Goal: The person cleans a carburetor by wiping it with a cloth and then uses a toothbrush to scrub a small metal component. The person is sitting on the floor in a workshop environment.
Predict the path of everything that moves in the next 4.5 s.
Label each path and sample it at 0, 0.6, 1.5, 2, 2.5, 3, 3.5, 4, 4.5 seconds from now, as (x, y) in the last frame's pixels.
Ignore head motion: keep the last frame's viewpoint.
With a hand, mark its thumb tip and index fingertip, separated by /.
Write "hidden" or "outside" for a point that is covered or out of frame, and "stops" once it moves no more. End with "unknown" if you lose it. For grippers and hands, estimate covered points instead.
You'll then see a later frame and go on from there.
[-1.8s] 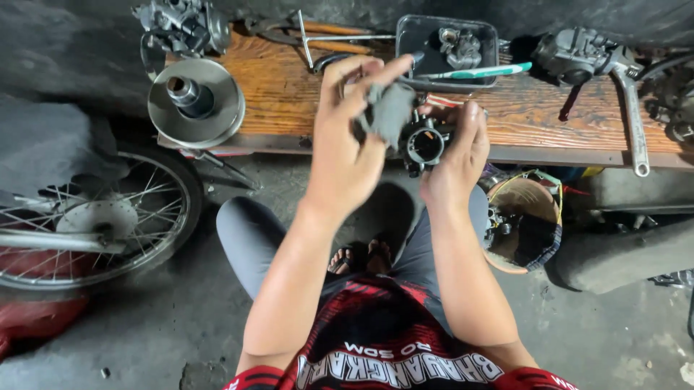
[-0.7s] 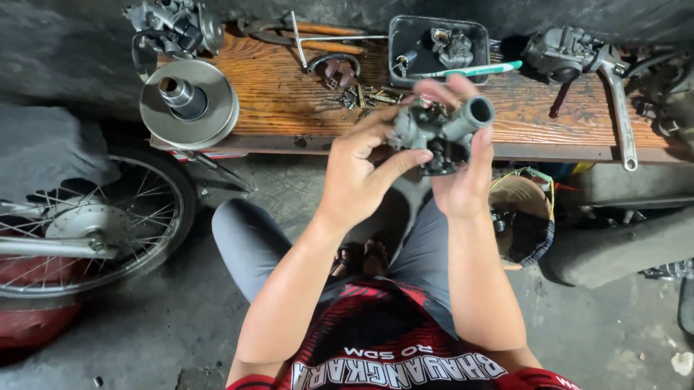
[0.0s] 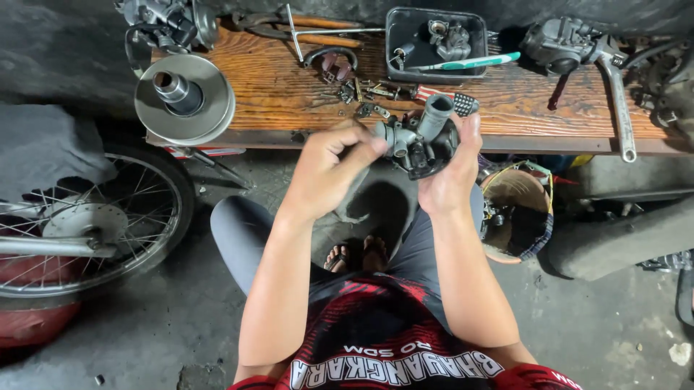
gray metal carburetor body: (419, 140) (445, 126) (444, 125) (437, 122) (426, 112) (430, 124) (433, 127) (423, 132) (430, 125)
small gray cloth: (352, 193) (431, 127) (395, 136) (401, 107) (396, 165) (379, 145) (415, 111) (385, 146) (390, 107)
left hand: (386, 142)/(381, 157) (426, 154)/(419, 132) (423, 129)/(409, 121) (418, 136)/(419, 111) (413, 135)/(409, 130) (405, 129)/(399, 131) (437, 159)/(418, 130) (419, 160)/(406, 157) (423, 178)/(411, 125)
right hand: (477, 121)/(428, 112) (485, 116)/(449, 102) (504, 114)/(454, 82) (459, 111)/(437, 95) (459, 112)/(454, 89) (450, 100)/(425, 100) (463, 118)/(443, 104) (463, 122)/(456, 99) (468, 115)/(464, 98)

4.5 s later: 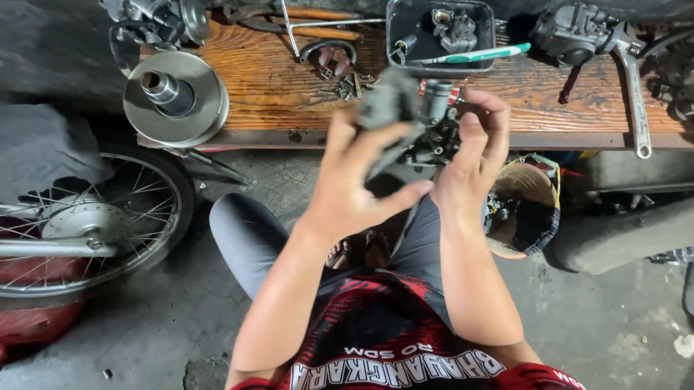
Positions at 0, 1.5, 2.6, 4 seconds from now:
gray metal carburetor body: (432, 128) (420, 123) (411, 111) (343, 118)
small gray cloth: (388, 110) (398, 137) (411, 149) (355, 162)
left hand: (425, 187)/(412, 130) (371, 158)/(401, 142) (419, 145)/(391, 85) (331, 143)/(298, 108)
right hand: (473, 117)/(469, 98) (444, 106)/(447, 88) (449, 103)/(436, 101) (394, 154)/(402, 139)

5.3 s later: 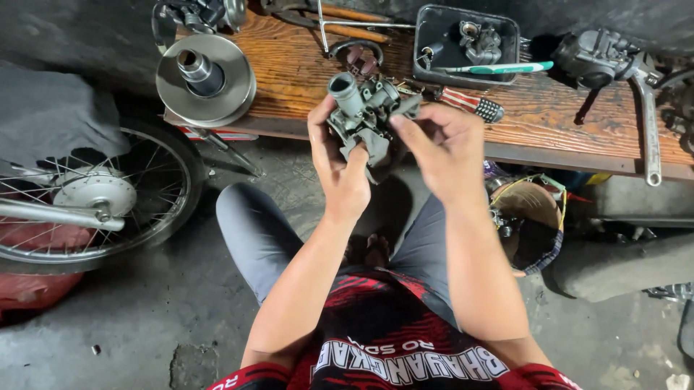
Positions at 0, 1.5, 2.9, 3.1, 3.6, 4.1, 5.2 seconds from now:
gray metal carburetor body: (365, 112) (377, 111) (380, 110) (377, 104) (370, 104) (366, 110) (438, 127)
small gray cloth: (375, 141) (385, 147) (383, 155) (379, 154) (392, 156) (362, 158) (424, 94)
left hand: (359, 147)/(330, 96) (366, 143)/(345, 93) (361, 142)/(352, 85) (361, 141)/(349, 80) (356, 140)/(326, 70) (350, 140)/(334, 93) (426, 151)/(419, 103)
right hand: (396, 121)/(402, 130) (417, 128)/(408, 134) (433, 120)/(427, 120) (422, 130)/(417, 107) (429, 145)/(429, 143) (443, 125)/(440, 98) (460, 123)/(455, 99)

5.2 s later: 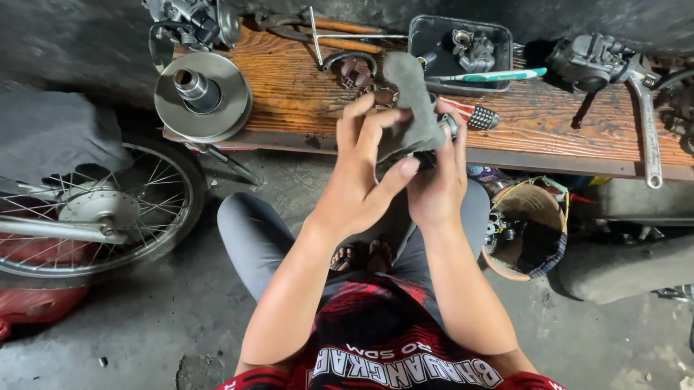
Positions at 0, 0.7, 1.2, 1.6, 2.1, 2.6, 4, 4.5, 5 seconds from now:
gray metal carburetor body: (430, 139) (411, 141) (431, 145) (435, 143) (441, 152) (439, 152) (432, 138) stops
small gray cloth: (412, 110) (376, 132) (372, 129) (366, 179) (333, 177) (323, 185) (344, 141) (369, 152) (373, 151)
left hand: (415, 167)/(408, 119) (385, 158)/(365, 165) (379, 130)/(393, 114) (394, 195)/(381, 162) (358, 198)/(374, 152) (342, 191)/(375, 157) (339, 127)/(360, 95) (398, 154)/(379, 118) (399, 144)/(393, 139)
right hand: (452, 134)/(447, 110) (408, 153)/(431, 122) (430, 164)/(465, 120) (434, 158)/(465, 128) (450, 168)/(474, 133) (449, 168)/(473, 133) (439, 145)/(464, 116) (439, 147)/(464, 120) (426, 149)/(455, 123)

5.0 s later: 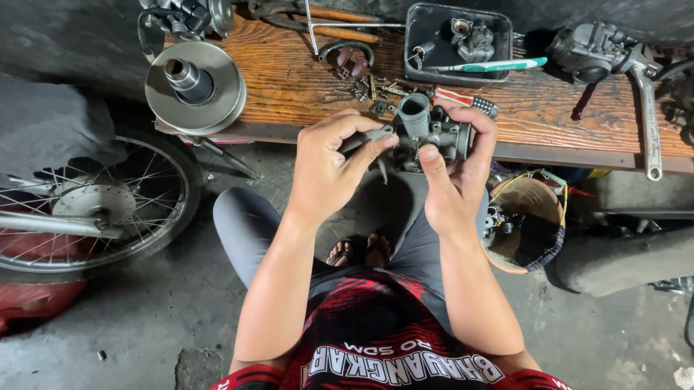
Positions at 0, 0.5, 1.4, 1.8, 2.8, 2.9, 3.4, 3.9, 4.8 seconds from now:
gray metal carburetor body: (427, 135) (431, 136) (439, 155) (447, 153) (439, 151) (441, 150) (439, 152) (434, 148) (435, 168)
small gray cloth: (369, 144) (366, 145) (385, 187) (371, 178) (369, 170) (370, 169) (377, 173) (370, 166) (377, 194)
left hand: (395, 137)/(390, 132) (397, 142)/(377, 133) (398, 173)/(420, 160) (414, 165)/(403, 154) (399, 157)/(397, 158) (405, 156)/(400, 147) (389, 151)/(394, 148) (388, 149)/(389, 150) (413, 174)/(413, 179)
right hand: (423, 142)/(452, 115) (455, 133)/(458, 107) (470, 147)/(455, 123) (459, 167)/(480, 132) (455, 161)/(468, 128) (453, 161)/(474, 129) (428, 167)/(470, 144) (435, 157)/(465, 131) (461, 150)/(442, 134)

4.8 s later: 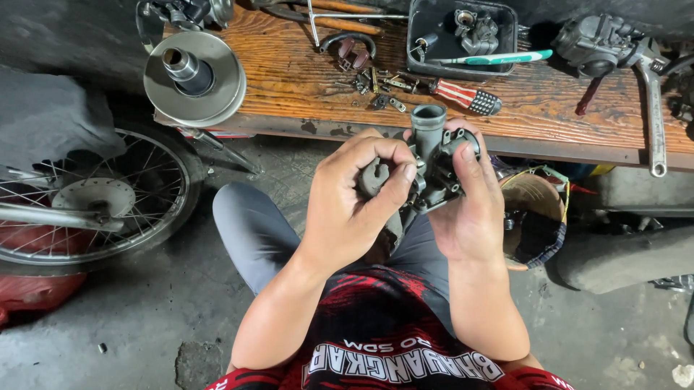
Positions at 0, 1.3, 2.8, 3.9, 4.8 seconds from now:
gray metal carburetor body: (437, 160) (441, 166) (438, 149) (413, 148) (398, 155)
small gray cloth: (377, 186) (339, 183) (379, 165) (385, 146) outside
left hand: (415, 166)/(414, 170) (380, 159)/(374, 167) (414, 162)/(408, 141) (409, 145)/(392, 129) outside
right hand: (464, 142)/(444, 126) (474, 131)/(418, 134) (461, 141)/(460, 123) (402, 168)/(445, 125) (390, 167)/(420, 131)

